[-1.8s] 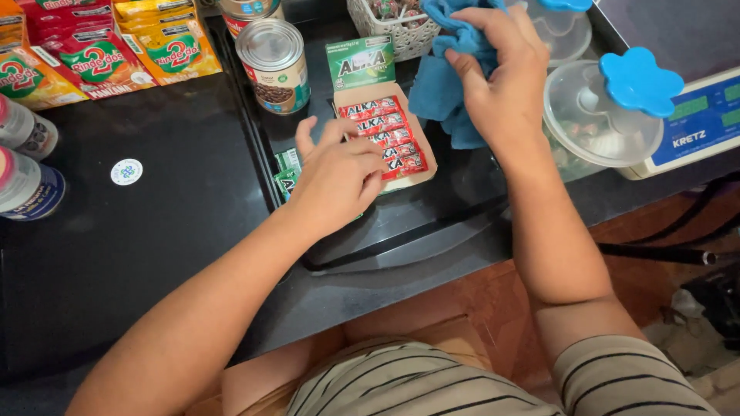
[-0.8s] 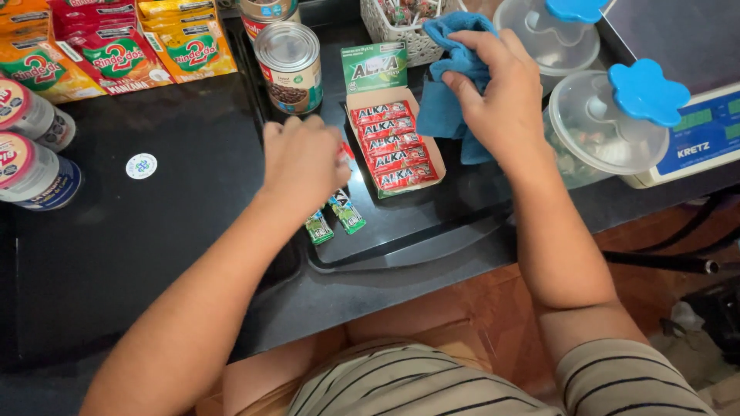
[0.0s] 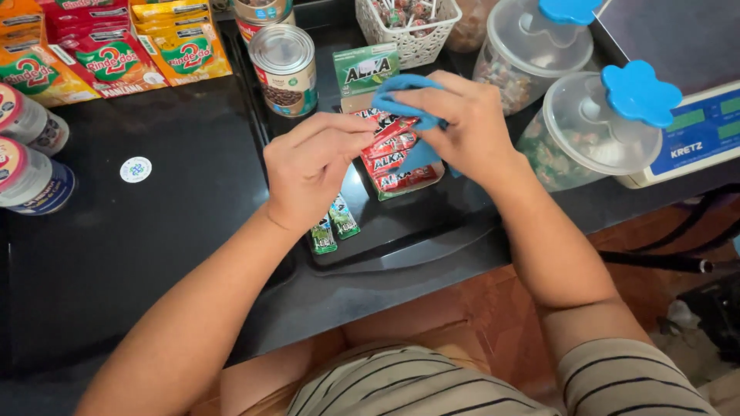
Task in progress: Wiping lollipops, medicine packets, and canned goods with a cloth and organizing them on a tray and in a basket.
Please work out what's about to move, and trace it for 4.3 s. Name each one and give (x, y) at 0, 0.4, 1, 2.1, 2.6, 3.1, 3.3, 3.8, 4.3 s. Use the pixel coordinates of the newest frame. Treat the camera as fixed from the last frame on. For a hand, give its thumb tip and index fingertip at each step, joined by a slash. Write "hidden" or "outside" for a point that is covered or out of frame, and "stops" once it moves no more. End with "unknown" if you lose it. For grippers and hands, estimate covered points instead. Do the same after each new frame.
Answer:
blue cloth: (414, 116) (429, 103) (459, 110) (387, 129) (409, 135) (405, 129) (427, 131) (489, 112) (482, 116)
red ALKA packet: (387, 132) (391, 126) (382, 113) hidden (376, 113) stops
green ALKA packet: (342, 215) (342, 215) (342, 215) (372, 170) (389, 154) (372, 164) (378, 126) (377, 98) (392, 133)
left hand: (358, 135)/(372, 137) (395, 138)/(387, 111) (357, 114)/(369, 116) (356, 165)/(337, 102) (381, 165)/(378, 152) (370, 158)/(385, 161) (339, 127)/(377, 112) (379, 91)/(372, 98) (355, 112)/(386, 103)
right hand: (410, 113)/(394, 97) (437, 86)/(415, 76) (448, 69)/(450, 46) (367, 210)/(334, 127) (377, 174)/(397, 145) (384, 138)/(364, 131) (395, 127)/(406, 114) (506, 37)/(515, 77) (472, 46)/(481, 73)

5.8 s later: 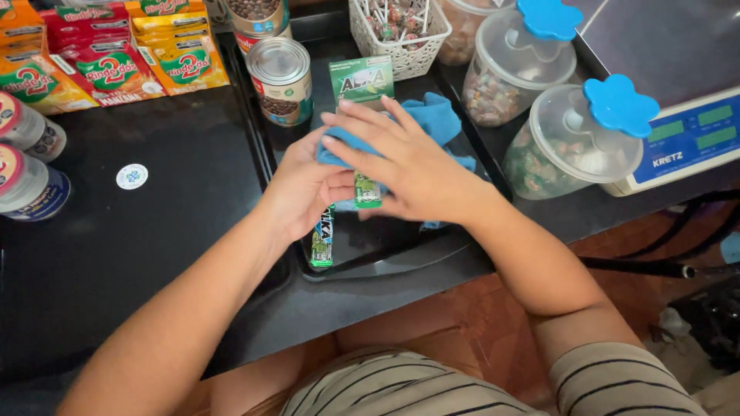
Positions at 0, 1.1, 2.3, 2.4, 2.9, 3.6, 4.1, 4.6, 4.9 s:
blue cloth: (405, 136) (404, 173) (462, 202) (459, 202) (459, 204) (409, 182) (427, 197) (464, 165) (459, 162)
green ALKA packet: (368, 188) (362, 166) (393, 152) (390, 151) (378, 153) stops
green ALKA packet: (323, 236) (323, 236) (323, 236) (323, 236) (323, 236) (348, 172) (362, 137) (370, 157) (372, 173)
left hand: (359, 164)/(362, 124) (365, 152)/(352, 180) (378, 162)/(380, 141) (376, 160)/(377, 143) (336, 180)/(323, 168) (369, 148)/(367, 159) (341, 120)/(350, 126) (350, 147)/(356, 139) (362, 171)/(365, 162)
right hand: (361, 220)/(328, 142) (383, 146)/(365, 136) (421, 161)/(448, 153) (414, 153)/(449, 160) (423, 157)/(436, 150) (382, 155)/(372, 88) (382, 151)/(412, 162) (490, 60)/(504, 107) (451, 74)/(496, 113)

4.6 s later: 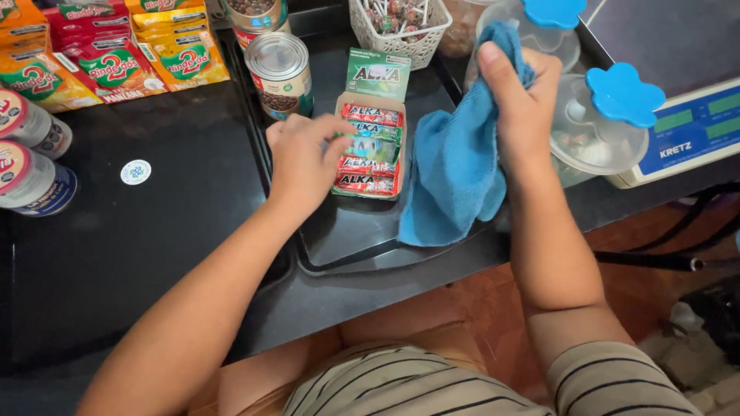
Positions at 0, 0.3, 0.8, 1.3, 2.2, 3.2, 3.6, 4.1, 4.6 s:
blue cloth: (460, 156) (456, 153) (447, 196) (446, 190) (448, 186) (367, 115) (274, 211) (320, 158) (327, 168)
ALKA cardboard display box: (371, 135) (371, 135) (371, 135) (349, 102) (331, 56) stops
green ALKA packet: (370, 150) (373, 166) (343, 72) stops
tin can with cream and teal label: (280, 75) (280, 75) (280, 75) (280, 75) (280, 75) (300, 131) (281, 159) (293, 179) (291, 174)
left hand: (348, 140)/(354, 132) (361, 164)/(364, 155) (361, 182)/(350, 174) (354, 162)/(349, 156) (329, 79)/(331, 69) (316, 171)/(291, 98) (307, 186)/(305, 155) (319, 208)/(282, 140) (309, 202)/(271, 136)
right hand: (484, 48)/(500, 97) (446, 64)/(492, 103) (405, 155)/(405, 133) (406, 139)/(402, 112) (407, 128)/(413, 95) (379, 129)/(375, 103) (306, 243)/(288, 205) (358, 166)/(337, 122) (331, 148)/(316, 144)

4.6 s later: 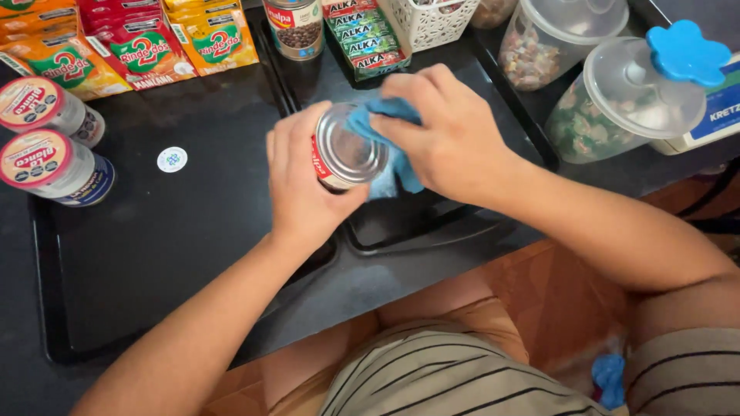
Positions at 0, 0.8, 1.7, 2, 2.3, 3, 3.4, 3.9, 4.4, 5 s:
blue cloth: (391, 139) (400, 155) (426, 195) (447, 167) (457, 125) (375, 215) (538, 194) (460, 118) (525, 190) (445, 227)
tin can with cream and teal label: (349, 148) (306, 121) (380, 167) (371, 157) (238, 96) (305, 107) (315, 110) (330, 120) (352, 127) (410, 90)
left hand: (364, 178)/(328, 109) (338, 137)/(266, 92) (382, 173)/(368, 172) (383, 167)/(342, 146) (274, 111)/(175, 90) (299, 105)/(270, 89) (322, 107)/(273, 85) (337, 128)/(293, 98) (370, 153)/(324, 109) (428, 123)/(384, 53)
right hand: (398, 116)/(378, 114) (427, 159)/(400, 165) (392, 101)/(351, 117) (407, 105)/(404, 96) (457, 141)/(468, 82) (372, 211)/(348, 196) (497, 188)/(495, 180) (475, 118)/(449, 74) (509, 174)/(535, 169) (457, 220)/(443, 197)

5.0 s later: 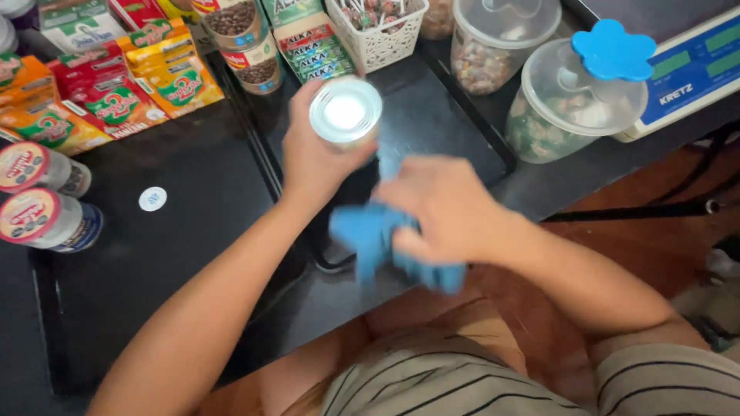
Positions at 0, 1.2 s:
blue cloth: (387, 240) (418, 169)
tin can with cream and teal label: (345, 116) (401, 72)
tin can with red logo and bean picture: (231, 20) (250, 57)
left hand: (373, 141)/(321, 83) (279, 59)/(217, 30)
right hand: (397, 233)/(383, 212) (439, 159)/(429, 133)

